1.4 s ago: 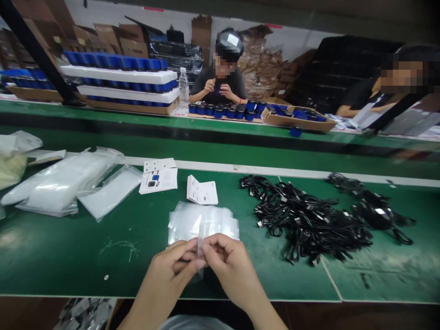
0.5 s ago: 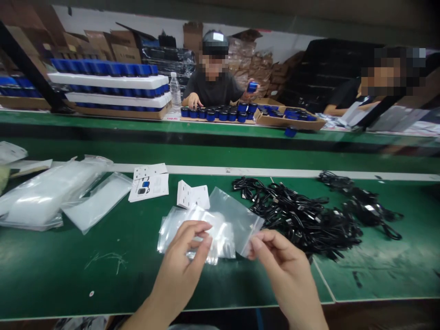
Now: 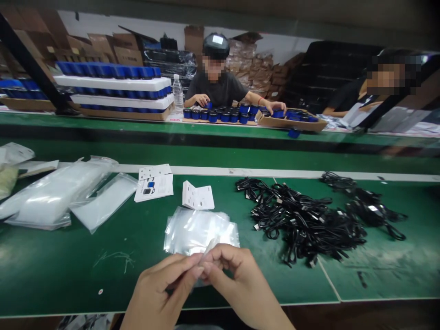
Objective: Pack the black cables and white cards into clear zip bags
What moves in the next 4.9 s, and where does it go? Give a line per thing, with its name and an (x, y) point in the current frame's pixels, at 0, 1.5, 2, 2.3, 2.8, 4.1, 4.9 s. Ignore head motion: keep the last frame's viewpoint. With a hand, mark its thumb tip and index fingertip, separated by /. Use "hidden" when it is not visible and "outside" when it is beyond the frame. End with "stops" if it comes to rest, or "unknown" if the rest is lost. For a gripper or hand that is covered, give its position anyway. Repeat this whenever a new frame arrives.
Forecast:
clear zip bag: (208, 257) (183, 254) (165, 255) (166, 252) (142, 214) (147, 221) (168, 239)
white printed card: hidden hidden hidden (198, 197) (166, 240) (180, 251) (180, 248)
left hand: (198, 269)/(207, 260) (170, 269)/(171, 286) (157, 260)/(155, 282) (157, 260)/(156, 281) (134, 233)/(144, 239) (142, 236)/(144, 246) (184, 263)/(187, 271)
right hand: (201, 265)/(201, 273) (204, 248)/(201, 260) (182, 184)/(193, 183) (187, 186)/(193, 188) (170, 251)/(168, 263) (172, 266)/(175, 265) (195, 267)/(185, 280)

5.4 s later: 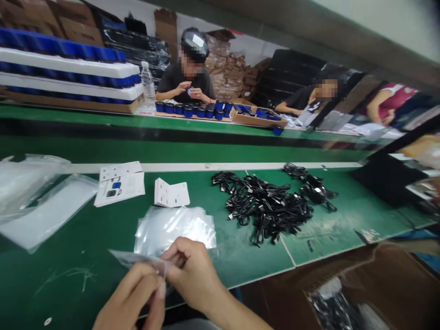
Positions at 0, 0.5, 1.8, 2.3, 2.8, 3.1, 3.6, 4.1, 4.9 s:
clear zip bag: (141, 263) hidden (159, 254) (169, 260) (175, 294) (161, 283) (175, 286) (173, 289) (168, 280)
white printed card: (144, 263) hidden (152, 248) (161, 252) (173, 292) (158, 283) (175, 289) (173, 292) hidden
coiled black cable: hidden (264, 231) (181, 261) (175, 262) (170, 292) (148, 290) (174, 289) (173, 293) (168, 283)
right hand: (158, 266)/(155, 266) (272, 228)/(257, 225) (183, 283)/(170, 270) (194, 267)/(187, 287) (182, 283)/(185, 292) (174, 286)/(175, 271) (184, 262)/(185, 276) (184, 261)/(184, 274) (162, 278)/(157, 293)

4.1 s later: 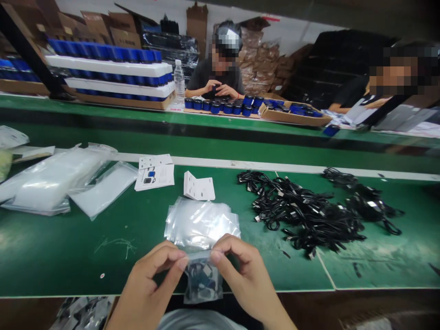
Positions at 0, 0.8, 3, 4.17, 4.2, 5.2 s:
clear zip bag: (203, 277) (197, 267) hidden hidden hidden hidden
coiled black cable: (202, 280) (197, 270) hidden hidden hidden hidden
clear zip bag: hidden hidden (194, 227) (188, 261) (188, 261) (190, 254)
right hand: (213, 252)/(212, 265) (192, 264)/(186, 276) (208, 245)/(194, 233) (185, 260)/(185, 274) (185, 261)/(184, 275) (188, 262)/(184, 269)

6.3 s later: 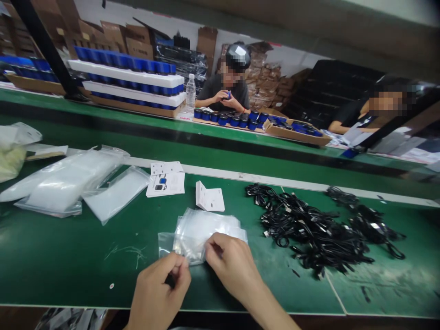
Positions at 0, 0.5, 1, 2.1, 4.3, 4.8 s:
clear zip bag: (176, 247) (174, 245) (171, 245) (163, 221) hidden hidden
white printed card: hidden (211, 197) (212, 193) (196, 273) hidden hidden
coiled black cable: hidden hidden hidden hidden (310, 221) (220, 275)
left hand: (184, 260)/(183, 275) (183, 258)/(178, 279) (180, 252)/(180, 267) (162, 239)/(164, 251) unknown
right hand: (210, 243)/(209, 252) (195, 185)/(203, 187) (210, 187)/(207, 189) (197, 282)/(189, 288) (306, 215)/(295, 211) (219, 288)/(201, 284)

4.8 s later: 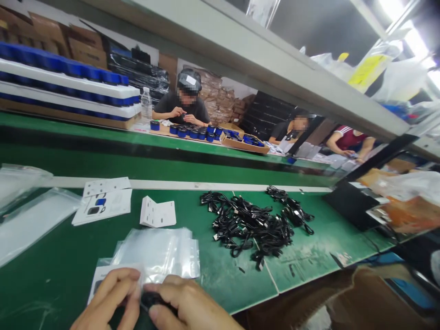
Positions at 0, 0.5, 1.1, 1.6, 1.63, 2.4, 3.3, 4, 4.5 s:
clear zip bag: hidden hidden (127, 282) (123, 288) (123, 288) (150, 277) outside (147, 318) (146, 316)
white printed card: hidden hidden (126, 278) (118, 284) (117, 285) (149, 266) outside (146, 322) (144, 320)
coiled black cable: (155, 301) (151, 300) (161, 309) (158, 303) (158, 302) (157, 299) outside (146, 320) (144, 315)
right hand: (151, 318)/(130, 320) (150, 304)/(143, 328) (149, 316)/outside (153, 320)/(135, 305) (155, 324)/(136, 300) (161, 310)/(145, 305) (151, 318)/(157, 314) (170, 287)/(173, 299) (166, 286)/(167, 299)

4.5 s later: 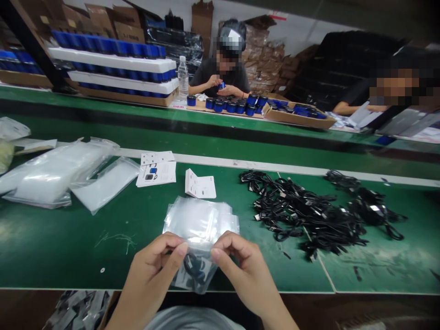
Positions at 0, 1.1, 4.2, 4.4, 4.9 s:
clear zip bag: hidden hidden (194, 225) (193, 227) (179, 241)
left hand: (187, 244)/(187, 255) (189, 247)/(190, 257) (148, 281)/(151, 271) (183, 247)/(185, 223) (183, 253)/(182, 234)
right hand: (213, 250)/(214, 260) (211, 249)/(211, 260) (199, 237)/(194, 233) (202, 242)/(193, 244) (194, 252)/(185, 253)

